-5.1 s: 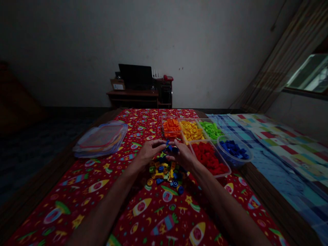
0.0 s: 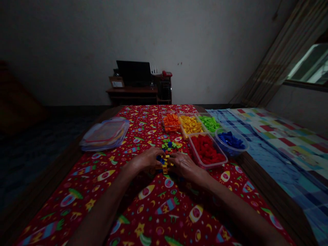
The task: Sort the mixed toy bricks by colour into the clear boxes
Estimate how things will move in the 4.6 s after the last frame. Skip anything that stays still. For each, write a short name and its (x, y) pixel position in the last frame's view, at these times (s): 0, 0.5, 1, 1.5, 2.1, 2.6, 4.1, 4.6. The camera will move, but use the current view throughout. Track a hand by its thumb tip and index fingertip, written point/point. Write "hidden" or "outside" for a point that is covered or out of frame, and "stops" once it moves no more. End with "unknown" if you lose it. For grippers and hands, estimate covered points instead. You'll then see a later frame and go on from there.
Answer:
handful of yellow toy bricks: hidden hidden (172, 144) (170, 148) (170, 152) hidden hidden hidden
left hand: (158, 164)/(164, 157) (156, 158)/(160, 156) (164, 153)/(166, 152) (165, 151)/(166, 151) (166, 151)/(170, 141) (160, 142)/(159, 125) (164, 153)/(164, 150) (169, 149)/(165, 144)
right hand: (171, 171)/(167, 163) (173, 155)/(171, 157) (173, 146)/(172, 149) (176, 148)/(175, 150) (170, 151)/(168, 147) (175, 135)/(177, 136) (171, 152)/(169, 149) (164, 155)/(163, 150)

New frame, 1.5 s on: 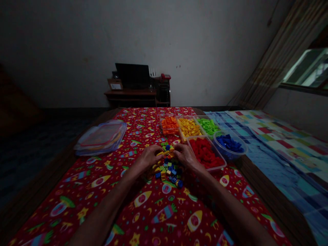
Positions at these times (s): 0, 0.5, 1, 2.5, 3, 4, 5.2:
left hand: (163, 155)/(164, 155) (164, 155)/(168, 144) (157, 146)/(157, 128) (162, 157)/(162, 154) (167, 153)/(164, 147) (151, 146)/(152, 146) (164, 157)/(165, 159)
right hand: (174, 152)/(173, 154) (168, 155)/(166, 151) (173, 139)/(176, 140) (169, 156)/(167, 153) (161, 159)/(161, 153) (173, 118)/(173, 118) (175, 153)/(172, 153)

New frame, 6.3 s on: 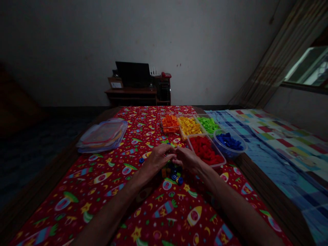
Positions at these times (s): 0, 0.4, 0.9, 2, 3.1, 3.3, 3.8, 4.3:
left hand: (175, 153)/(175, 153) (162, 140)/(162, 144) (160, 141)/(161, 145) (159, 149)/(160, 143) (155, 156)/(159, 152) (162, 151)/(165, 148) (164, 155)/(166, 150) (164, 150)/(166, 145)
right hand: (173, 146)/(172, 151) (181, 142)/(171, 147) (187, 139)/(175, 142) (175, 151)/(171, 150) (175, 151)/(171, 148) (176, 148)/(171, 141) (176, 147)/(169, 141) (174, 144)/(169, 139)

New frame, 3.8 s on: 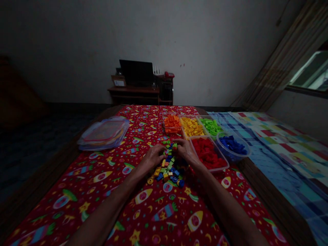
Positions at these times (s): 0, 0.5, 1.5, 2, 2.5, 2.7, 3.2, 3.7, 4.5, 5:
handful of green toy bricks: (175, 146) (173, 146) (170, 145) (205, 123) hidden hidden hidden hidden hidden hidden
left hand: (165, 156)/(167, 151) (166, 150)/(168, 146) (168, 147)/(166, 135) (162, 145)/(166, 140) (159, 145)/(164, 143) (157, 144)/(161, 142) (160, 147)/(166, 144) (165, 148)/(167, 146) (162, 147)/(164, 144) (171, 143)/(168, 140)
right hand: (178, 148)/(170, 142) (176, 145)/(171, 139) (167, 143)/(168, 142) (201, 127)/(198, 124) unknown

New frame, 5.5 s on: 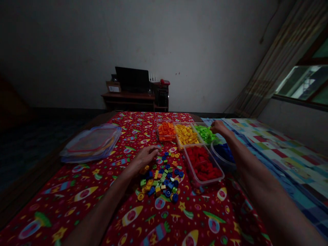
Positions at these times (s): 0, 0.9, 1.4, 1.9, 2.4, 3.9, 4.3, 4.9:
handful of green toy bricks: hidden hidden hidden hidden (164, 153) (204, 129) hidden hidden
left hand: (160, 151)/(161, 151) (155, 167)/(157, 166) (156, 154)/(159, 150) (160, 154)/(163, 153) (161, 154)/(162, 147) (145, 148)/(147, 147) (145, 148)/(147, 147) (148, 161)/(152, 157)
right hand: (211, 129)/(210, 130) (168, 158)/(167, 159) (173, 154)/(170, 150) unknown

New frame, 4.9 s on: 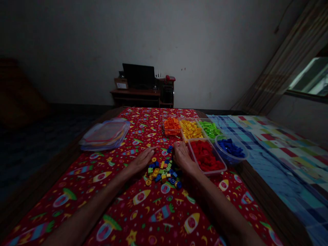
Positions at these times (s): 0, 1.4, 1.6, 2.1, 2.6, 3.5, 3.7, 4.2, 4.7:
handful of blue toy bricks: hidden (167, 149) (162, 155) (181, 145) (232, 139) hidden hidden hidden hidden
left hand: (154, 151)/(158, 148) (155, 154)/(154, 157) (155, 154)/(156, 156) (162, 166)/(163, 165) (176, 185)/(184, 183) (159, 158)/(160, 156) (157, 157)/(157, 156) (167, 170)/(171, 168) (164, 166)/(166, 165)
right hand: (176, 155)/(170, 146) (166, 151)/(164, 146) (161, 152)/(162, 150) (177, 141)/(177, 141) (230, 132)/(228, 132) (175, 158)/(171, 156) (177, 161)/(173, 158) (176, 164)/(175, 165) (176, 171)/(173, 170)

